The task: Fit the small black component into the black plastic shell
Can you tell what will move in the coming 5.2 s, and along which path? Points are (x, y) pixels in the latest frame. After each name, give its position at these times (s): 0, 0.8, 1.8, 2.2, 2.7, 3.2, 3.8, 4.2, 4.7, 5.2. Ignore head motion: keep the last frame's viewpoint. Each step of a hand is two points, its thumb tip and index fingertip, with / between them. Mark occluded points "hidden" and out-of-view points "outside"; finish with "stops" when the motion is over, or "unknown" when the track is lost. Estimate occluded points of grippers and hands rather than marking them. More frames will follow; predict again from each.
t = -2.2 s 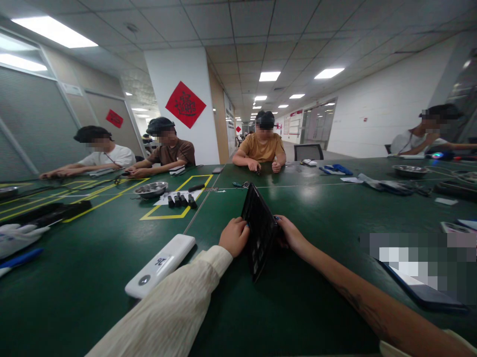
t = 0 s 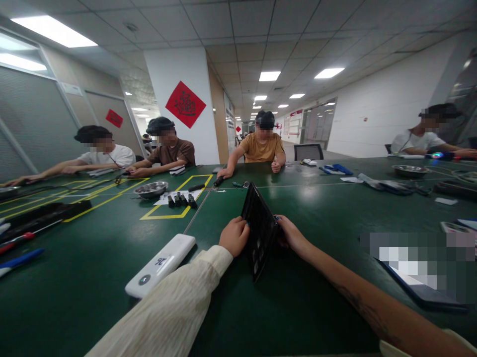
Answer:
left hand: (249, 224)/(248, 235) (249, 224)/(247, 233) (248, 226)/(247, 230) (248, 226)/(247, 229) (248, 223)/(247, 229) (248, 225)/(247, 229) (247, 225)/(246, 226) stops

